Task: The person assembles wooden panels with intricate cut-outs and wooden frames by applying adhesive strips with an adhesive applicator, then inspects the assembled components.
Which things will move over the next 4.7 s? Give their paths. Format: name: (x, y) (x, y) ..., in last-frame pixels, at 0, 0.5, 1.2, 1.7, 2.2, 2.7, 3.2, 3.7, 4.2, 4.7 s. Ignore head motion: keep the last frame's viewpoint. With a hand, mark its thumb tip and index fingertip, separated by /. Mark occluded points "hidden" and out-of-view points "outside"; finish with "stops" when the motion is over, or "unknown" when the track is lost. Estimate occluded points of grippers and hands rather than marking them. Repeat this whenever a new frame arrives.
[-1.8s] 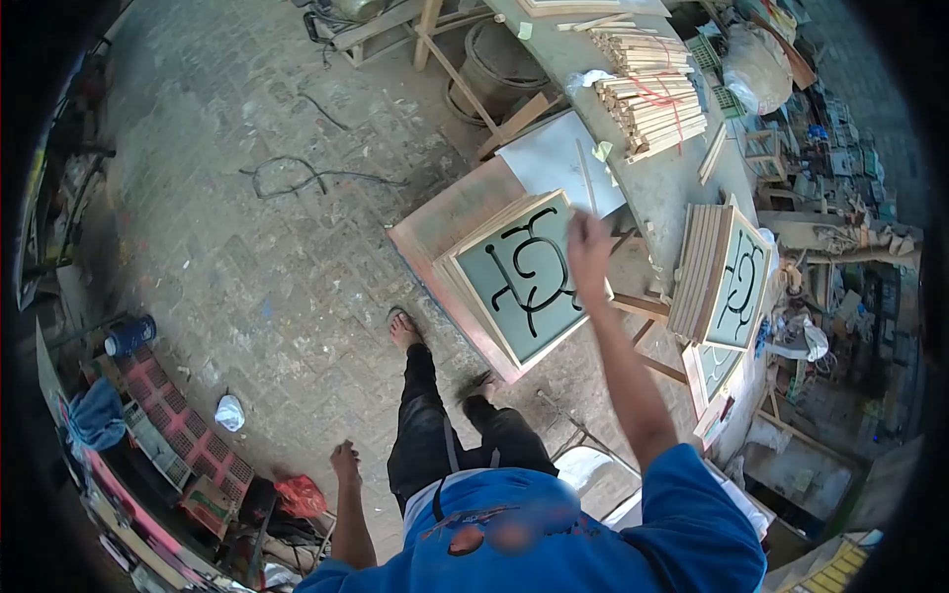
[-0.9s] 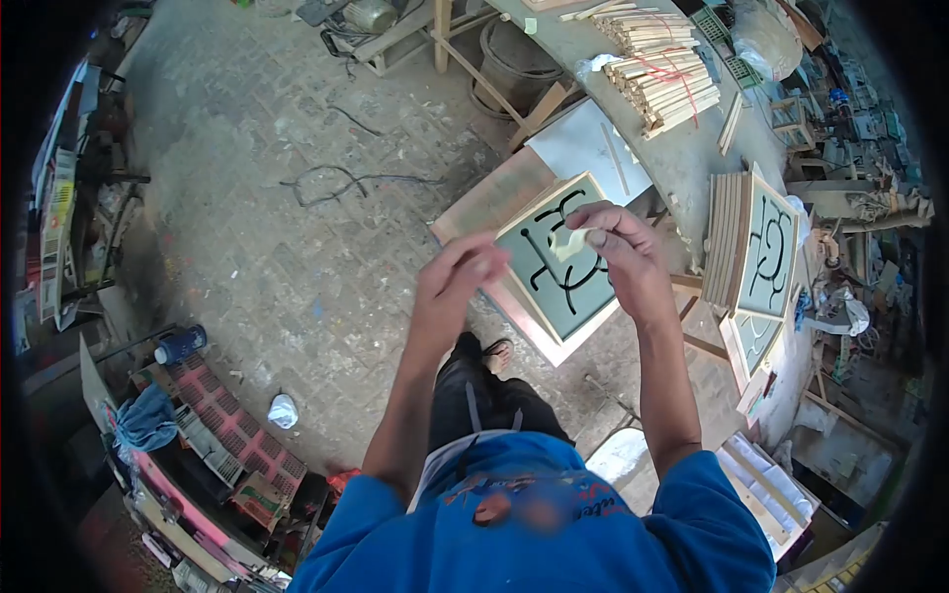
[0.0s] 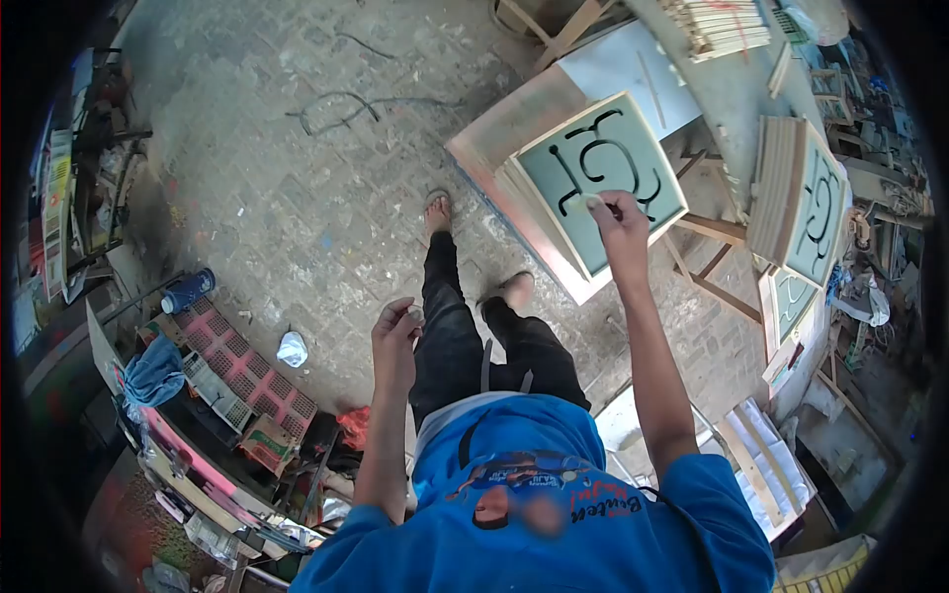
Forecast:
piece of pale masking tape: (590, 200) (517, 158) stops
piece of pale masking tape: (414, 311) (383, 269) (385, 264) (419, 202) (461, 172) (492, 204) (566, 238) (593, 295) (598, 281) (596, 279)
left hand: (415, 312)/(412, 301) (375, 264)/(382, 260) (376, 260)/(385, 256) (406, 200)/(416, 192) (453, 184)/(450, 165) (479, 206)/(478, 180) (551, 239)/(567, 207) (563, 290)/(567, 288) (589, 284)/(588, 289) (583, 282)/(580, 285)
right hand: (595, 204)/(596, 202) (520, 161)/(525, 161) (513, 163)/(524, 158) (528, 141)/(541, 138) (478, 179)/(477, 163) (503, 214)/(503, 204) (571, 251)/(578, 246) (595, 299)/(594, 298) (604, 286)/(602, 286) (598, 283)/(603, 283)

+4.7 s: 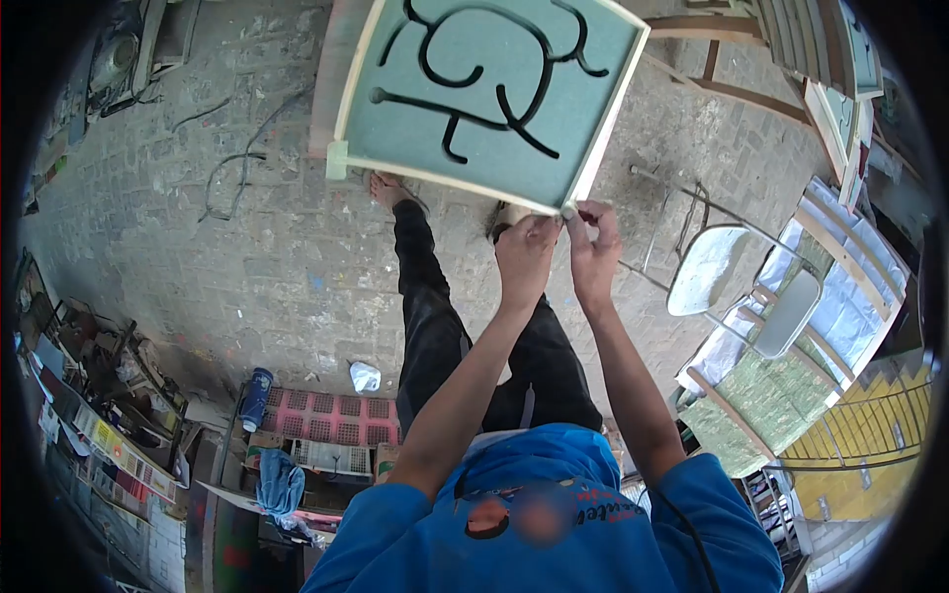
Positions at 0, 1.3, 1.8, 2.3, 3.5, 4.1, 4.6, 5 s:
piece of pale masking tape: hidden outside outside (263, 90) outside outside outside outside
piece of pale masking tape: hidden hidden outside (351, 50) (596, 195) (592, 181) (609, 155) (622, 158)
piece of pale masking tape: hidden hidden hidden (289, 40) (585, 191) (582, 176) (603, 146) (629, 130)
left hand: (553, 224)/(552, 225) (378, 282)/(388, 277) (367, 284)/(378, 280) (264, 188)/(226, 121) outside outside outside (631, 127)/(640, 73)
right hand: (572, 218)/(580, 212) outside outside (339, 50)/(346, 47) (614, 212)/(608, 221) (609, 193)/(606, 204) (629, 166)/(624, 173) (633, 165)/(627, 173)

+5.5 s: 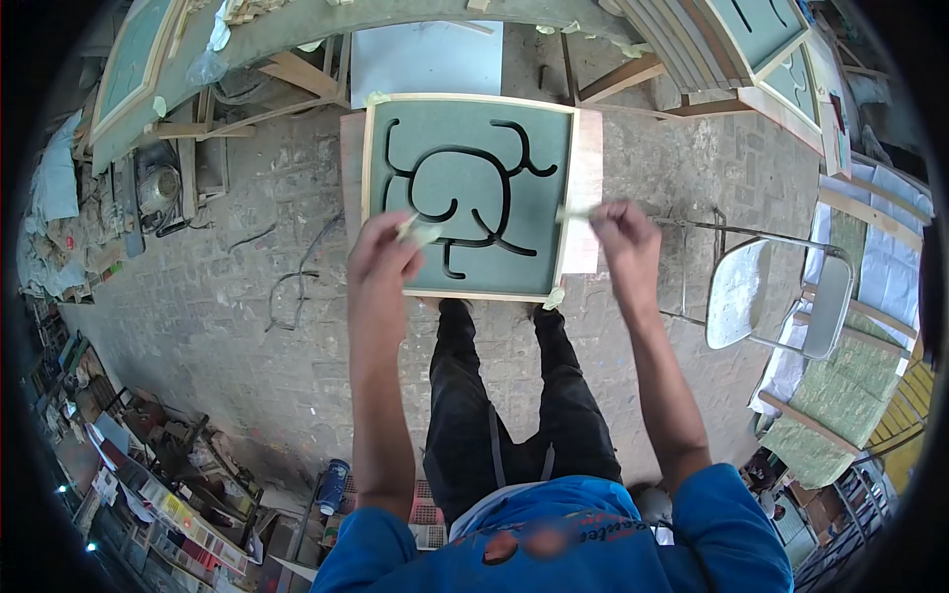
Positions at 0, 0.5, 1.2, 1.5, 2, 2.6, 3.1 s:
piece of pale masking tape: (575, 215) (577, 107) (572, 108) (572, 108) (572, 108) (572, 108) hidden
piece of pale masking tape: (420, 231) (379, 378) (464, 384) (640, 447) (860, 280) hidden hidden
left hand: (410, 242)/(412, 219) (382, 395)/(385, 387) (456, 391)/(452, 369) (622, 441)/(600, 399) (635, 461)/(635, 448) (745, 180)/(735, 172) (644, 58)/(631, 59)
right hand: (598, 217)/(597, 218) (585, 117)/(580, 105) (627, 218)/(613, 221) (663, 457)/(644, 454) (853, 295)/(832, 304) (809, 168)/(811, 177) (840, 108)/(831, 97)

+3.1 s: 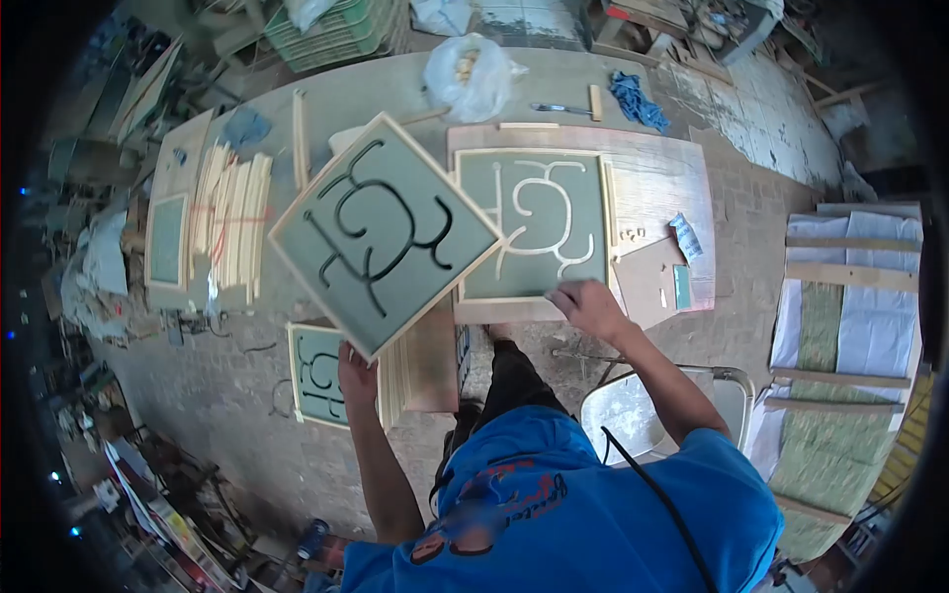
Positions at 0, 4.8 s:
stack of framed green panels with cut-outs: (385, 234) (310, 421)
left hand: (346, 343)/(354, 334) (332, 456)/(348, 439)

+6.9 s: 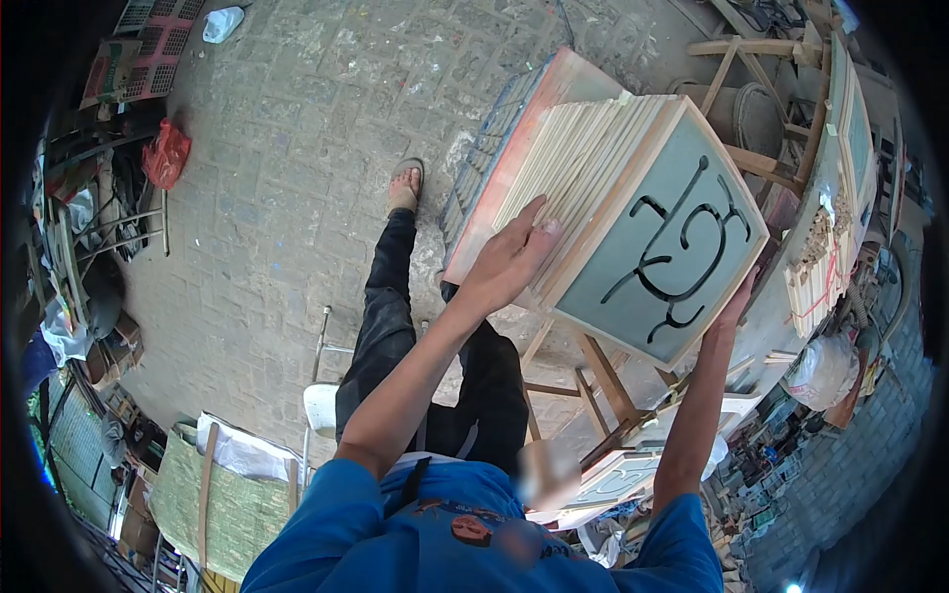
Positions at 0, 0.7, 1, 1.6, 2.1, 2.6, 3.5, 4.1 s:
stack of framed green panels with cut-outs: (658, 237) (661, 258) stops
left hand: (554, 224)/(533, 205) (379, 275)/(377, 271) (381, 342)/(381, 339) (541, 421)/(530, 412) (621, 471)/(619, 464) (622, 469)/(633, 461) (618, 460)/(639, 451) (616, 460)/(638, 454)
right hand: (756, 266)/(736, 243) (752, 384)/(747, 380) (604, 454)/(592, 454) (533, 511)/(532, 500) (582, 522)/(583, 515) (614, 506)/(616, 499) (627, 465)/(621, 462) (627, 464)/(619, 460)

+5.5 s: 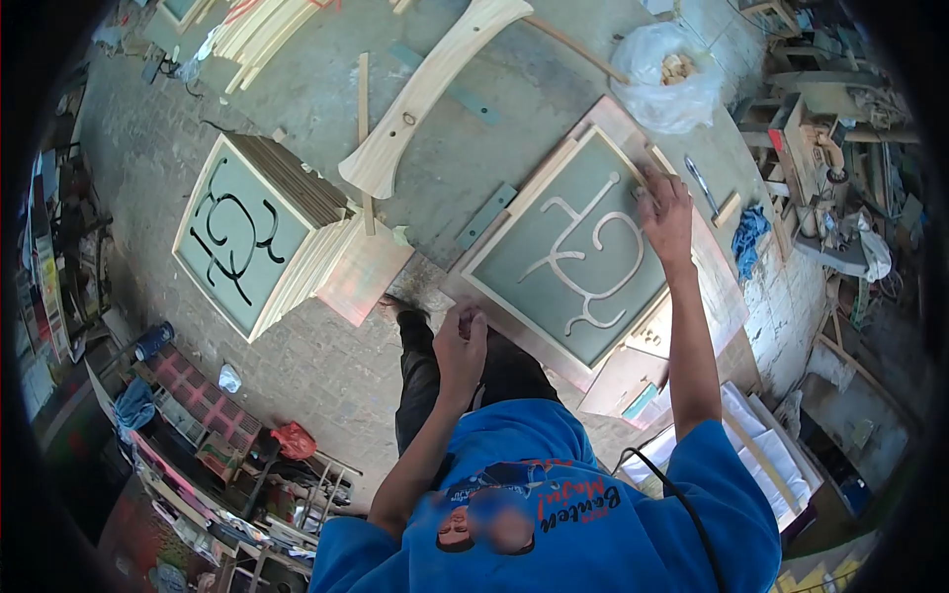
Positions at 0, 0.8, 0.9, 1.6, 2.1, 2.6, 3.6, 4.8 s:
framed green panel with cut-outs: (578, 252) (578, 252) (578, 252) (578, 252) (578, 252) (578, 252) (549, 281) (539, 300)
left hand: (478, 316)/(474, 307) (475, 296)/(473, 294) (476, 296)/(474, 294) (472, 298)/(470, 295) (475, 322)/(475, 322) (482, 328)/(470, 317) (479, 341)/(479, 339) (473, 372)/(480, 353)
right hand: (642, 199)/(649, 173) (597, 143)/(611, 133) (597, 145)/(611, 134) (596, 146)/(608, 134) (629, 187)/(637, 169) (616, 210)/(619, 188) (609, 237)/(617, 206) (607, 251)/(606, 247)

